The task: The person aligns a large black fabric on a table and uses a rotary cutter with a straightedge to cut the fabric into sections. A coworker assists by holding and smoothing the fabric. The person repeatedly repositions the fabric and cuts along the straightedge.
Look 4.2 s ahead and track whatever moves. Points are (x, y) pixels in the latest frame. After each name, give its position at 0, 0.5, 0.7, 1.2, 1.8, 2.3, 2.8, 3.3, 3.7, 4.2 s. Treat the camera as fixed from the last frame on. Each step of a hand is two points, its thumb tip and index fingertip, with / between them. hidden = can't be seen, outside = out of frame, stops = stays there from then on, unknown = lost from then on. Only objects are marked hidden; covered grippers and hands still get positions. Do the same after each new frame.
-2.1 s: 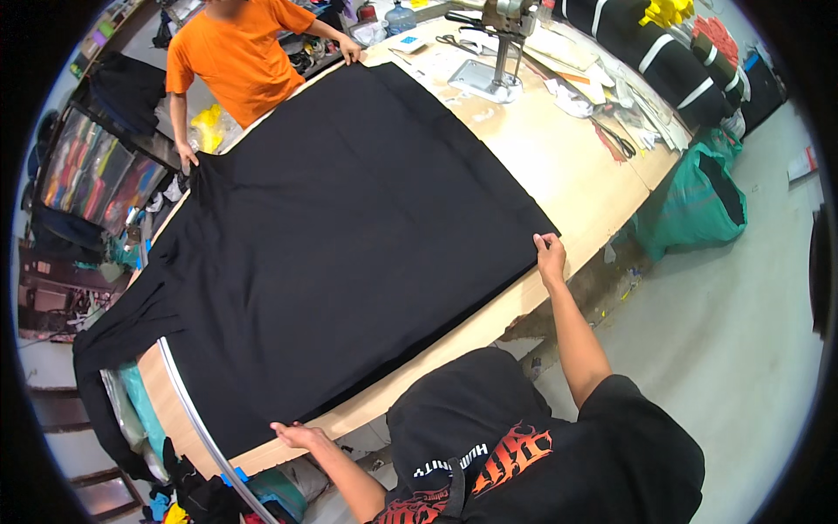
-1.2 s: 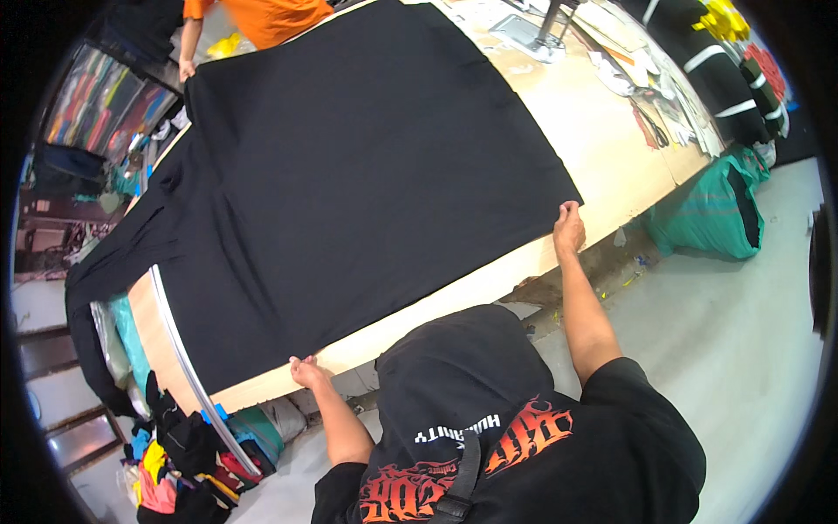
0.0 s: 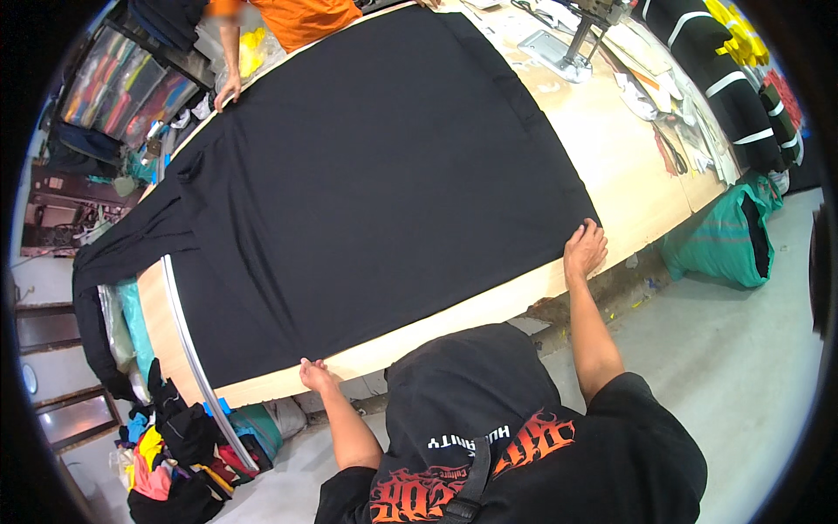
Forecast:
large black fabric: (367, 190) (360, 194) (360, 194) (360, 194) (275, 229) (247, 235) (236, 232) (263, 232) (278, 232) (263, 240)
left hand: (302, 358)/(309, 359) (395, 291)/(382, 274) (382, 306)/(366, 289) (338, 329)/(333, 321) (307, 335)/(312, 334) (257, 298)/(278, 290) (153, 254)/(163, 242) (128, 336)/(133, 330) (177, 371)/(179, 371) (193, 351)/(201, 351)
right hand: (580, 226)/(585, 220) (468, 236)/(466, 211) (529, 225)/(533, 203) (552, 229)/(564, 215) (317, 358)/(308, 320) (331, 349)/(317, 320) (333, 349)/(317, 319) stops

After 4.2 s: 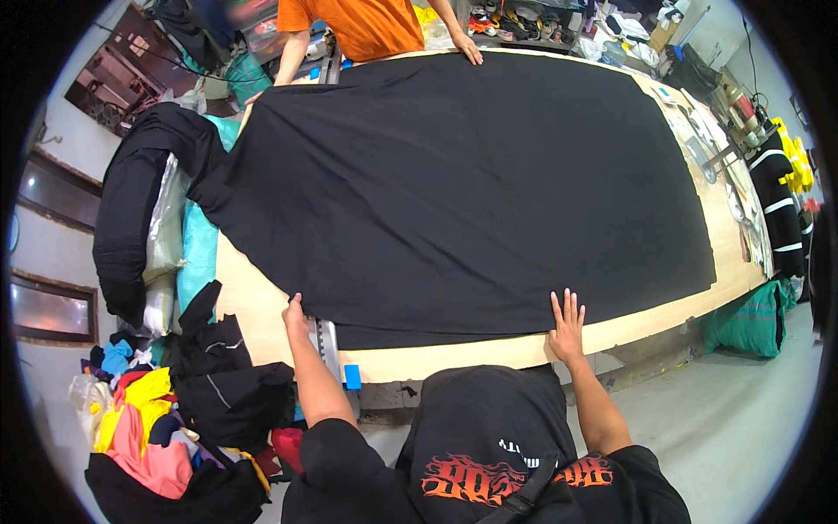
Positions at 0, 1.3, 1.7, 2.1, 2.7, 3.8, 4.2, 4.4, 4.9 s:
large black fabric: (465, 196) (463, 206) (463, 205) (461, 206) (477, 213) (509, 197) (497, 206) stops
left hand: (294, 290)/(299, 296) (290, 328)/(289, 338) (290, 327)/(290, 338) (289, 329)/(289, 341) (290, 328)/(290, 341) (307, 332)/(295, 330) (457, 298)/(440, 280) (454, 297)/(435, 281) (409, 323)/(387, 319)
right hand: (557, 332)/(556, 293) (558, 333)/(557, 295) (557, 331)/(556, 294) (558, 333)/(557, 296) (550, 336)/(561, 299) (567, 324)/(575, 308) (557, 267)/(570, 247) (576, 305)/(589, 285) (665, 250)/(675, 245)

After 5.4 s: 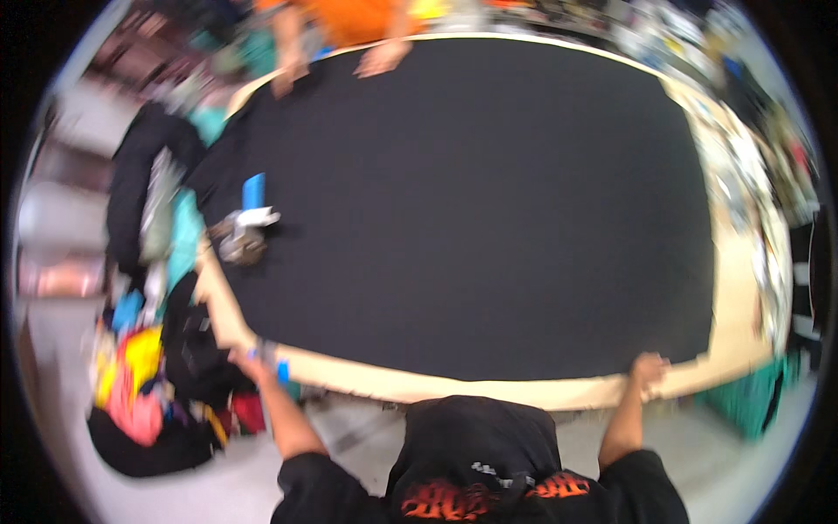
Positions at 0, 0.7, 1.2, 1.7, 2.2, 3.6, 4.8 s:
large black fabric: (465, 210) (465, 210) (465, 210) (465, 210) (465, 210) (218, 205) (591, 223)
rotary cutter with blue handle: (245, 233) (257, 387) (253, 265) (297, 49) (297, 49) (297, 49) hidden
left hand: (228, 354)/(240, 345) (224, 360)/(229, 369) (226, 253)/(224, 255) (411, 164)/(417, 153) (253, 397)/(254, 406) (227, 262)/(244, 254) (522, 291)/(551, 273)
right hand: (648, 356)/(658, 358) (606, 366)/(622, 368) (640, 248)/(652, 232) (684, 310)/(693, 308) (633, 351)/(644, 347) (543, 417)/(533, 406) (700, 374)/(689, 363)

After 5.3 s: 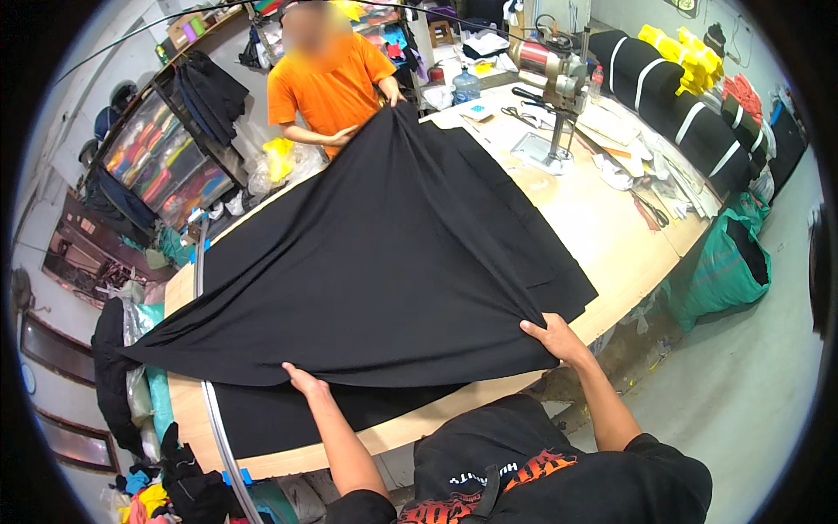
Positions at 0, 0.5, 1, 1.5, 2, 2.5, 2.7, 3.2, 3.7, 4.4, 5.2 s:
large black fabric: (380, 275) (364, 259) (394, 253) (400, 272) (404, 268) (404, 288) (404, 290) (405, 296) (402, 291) (412, 282) (350, 314)
left hand: (281, 361)/(298, 357) (447, 343)/(441, 340) (336, 386)/(327, 374) (354, 403)/(359, 398) (281, 402)/(287, 399) (318, 429)/(330, 431) (333, 429)/(344, 433) (331, 426)/(343, 428) (336, 427)/(347, 429) (331, 426)/(342, 431) (348, 424)/(360, 431)
right hand: (524, 323)/(526, 326) (517, 296)/(525, 301) (554, 292)/(558, 288) (558, 307)/(569, 304) (577, 275)/(577, 279) (577, 293)/(581, 293) (579, 295)/(584, 297) (582, 299)/(587, 301) (583, 303)/(585, 301) (489, 300)/(492, 279) (430, 369)/(426, 345)

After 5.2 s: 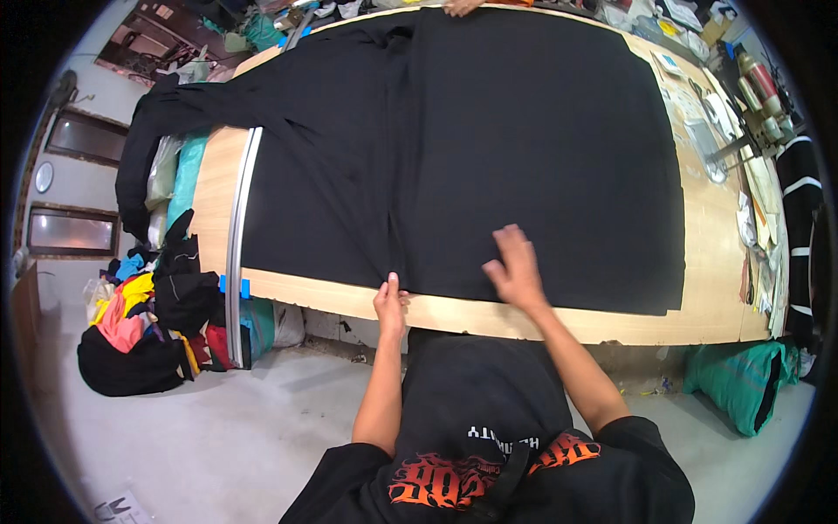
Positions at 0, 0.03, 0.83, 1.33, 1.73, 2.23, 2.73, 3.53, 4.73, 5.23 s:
large black fabric: (458, 157) (454, 161) (379, 137) (374, 125) (400, 134) (366, 148) (374, 152) (366, 153) (346, 149) (355, 153)
left hand: (392, 274)/(400, 288) (394, 273)/(403, 287) (362, 213)/(360, 217) (300, 151)/(313, 135) (264, 132)/(266, 129) (213, 236)/(214, 231) (229, 213)/(227, 221) (225, 240)/(230, 247) (225, 240)/(220, 244) (227, 243)/(228, 245)
right hand: (516, 265)/(527, 238) (482, 275)/(492, 240) (428, 292)/(429, 248) (424, 293)/(430, 251) (424, 298)/(433, 254) (427, 295)/(433, 251) (429, 295)/(429, 247) (433, 293)/(429, 247) (438, 294)/(434, 248) (431, 294)/(426, 252)

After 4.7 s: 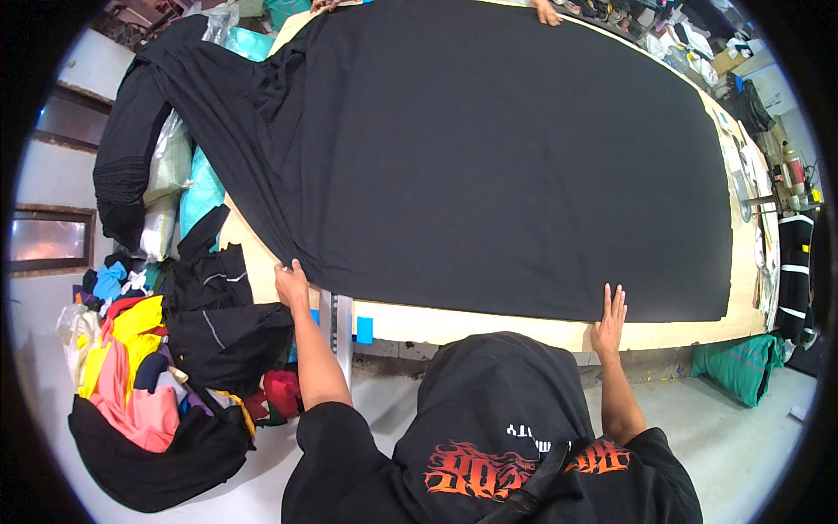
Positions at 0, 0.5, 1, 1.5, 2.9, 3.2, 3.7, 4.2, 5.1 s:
large black fabric: (491, 157) (505, 165) (515, 176) (523, 170) (509, 179) stops
rotary cutter with blue handle: hidden hidden outside outside (319, 311) (326, 350) (324, 224) (332, 35) hidden
long metal straightedge: (337, 330) (337, 330) (337, 330) (337, 330) (337, 330) (337, 330) (337, 330) (337, 330) (343, 204)
left hand: (295, 260)/(282, 265) (305, 265)/(302, 268) (268, 272)/(267, 278) (275, 272)/(272, 280) (298, 347)/(304, 335) (282, 390)/(296, 380) (303, 261)/(305, 255) (366, 224)/(378, 217) (304, 375)/(317, 384)
right hand: (603, 324)/(610, 283) (601, 324)/(606, 287) (596, 325)/(605, 292) (588, 267)/(604, 251) unknown

